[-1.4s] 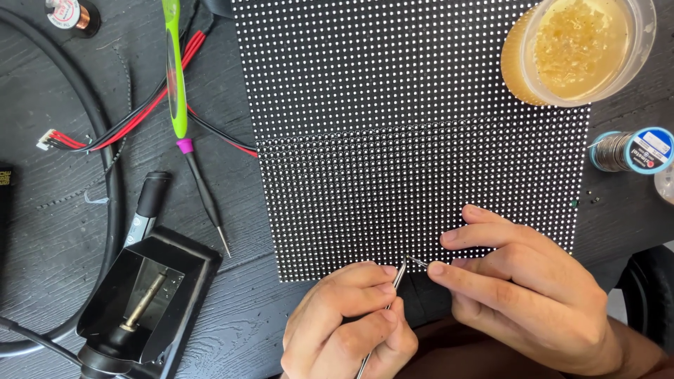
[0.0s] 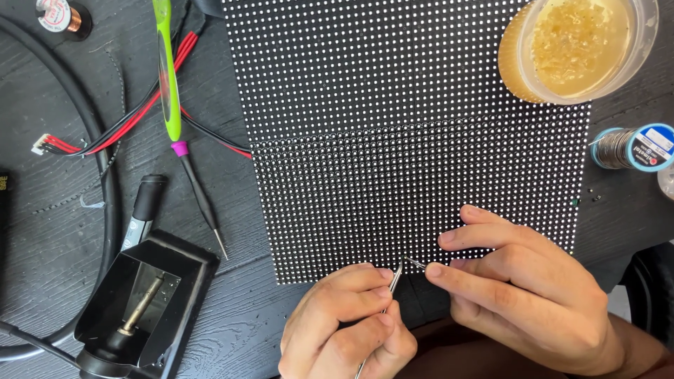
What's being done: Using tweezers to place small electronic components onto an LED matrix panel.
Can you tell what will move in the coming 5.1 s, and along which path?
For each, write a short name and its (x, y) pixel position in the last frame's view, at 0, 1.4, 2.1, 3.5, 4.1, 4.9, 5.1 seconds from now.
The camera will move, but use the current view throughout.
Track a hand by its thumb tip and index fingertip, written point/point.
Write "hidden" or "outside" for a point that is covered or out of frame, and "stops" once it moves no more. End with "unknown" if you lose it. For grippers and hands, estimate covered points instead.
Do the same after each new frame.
silver tweezers: (379, 320) (377, 323) (377, 325) (379, 327) (380, 328) (383, 328) (390, 330)
black curved-tip tweezers: (476, 290) (474, 291) (477, 293) (479, 296) (481, 297) (550, 300) (605, 294)
left hand: (392, 295)/(390, 318) (396, 302)/(388, 321) (398, 300)/(387, 325) (403, 303)/(387, 325) (401, 299)/(388, 327) (405, 303)/(390, 330) (411, 302)/(399, 335)
right hand: (441, 284)/(435, 270) (441, 283)/(434, 269) (441, 285)/(434, 272) (445, 286)/(436, 276) (447, 290)/(435, 275) (524, 318)/(506, 291) (615, 314)/(628, 305)

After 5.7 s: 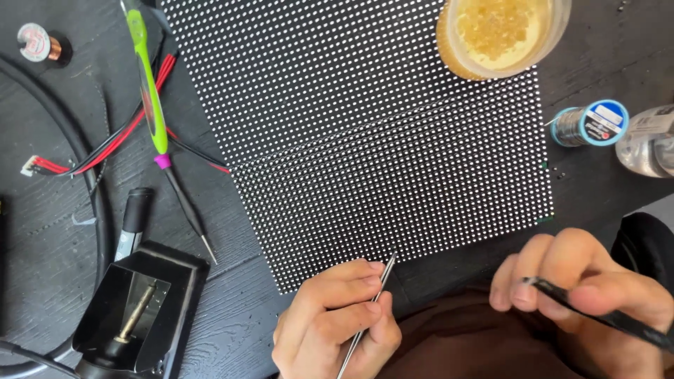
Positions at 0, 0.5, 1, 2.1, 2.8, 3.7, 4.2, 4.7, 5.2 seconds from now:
silver tweezers: (368, 316) (378, 311) (378, 301) stops
black curved-tip tweezers: (600, 313) (498, 311) (476, 299) (468, 299) stops
left hand: (389, 287)/(380, 311) (398, 290)/(385, 312) (394, 285)/(387, 299) stops
right hand: (619, 350)/(576, 301) (469, 300)/(463, 292) (448, 281)/(444, 277) (443, 282)/(439, 278) (443, 284)/(439, 281) (444, 285)/(440, 281) (448, 287)/(439, 283) (445, 285)/(440, 280) (444, 283)/(437, 282)

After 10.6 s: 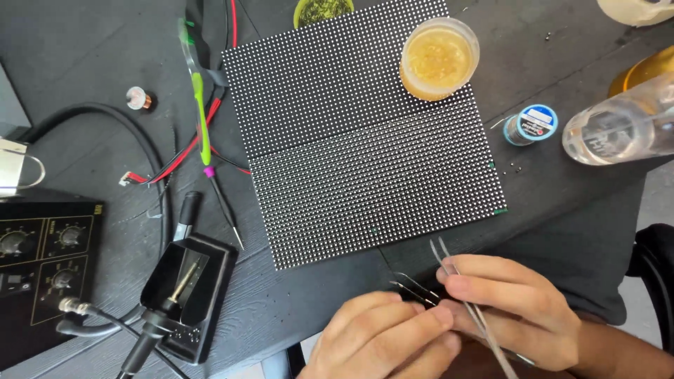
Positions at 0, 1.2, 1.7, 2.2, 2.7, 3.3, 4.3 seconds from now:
silver tweezers: (476, 313) (443, 259) (427, 240) (415, 243) (409, 245) stops
black curved-tip tweezers: (458, 319) (330, 264) (335, 244) (342, 242) stops
left hand: (449, 331)/(452, 336) (346, 239)/(351, 243) (352, 231)/(339, 236) (354, 233)/(346, 233) stops
right hand: (452, 326)/(447, 304) (435, 273)/(435, 265) (439, 259)/(423, 244) (415, 254)/(416, 244) (408, 258)/(407, 248) stops

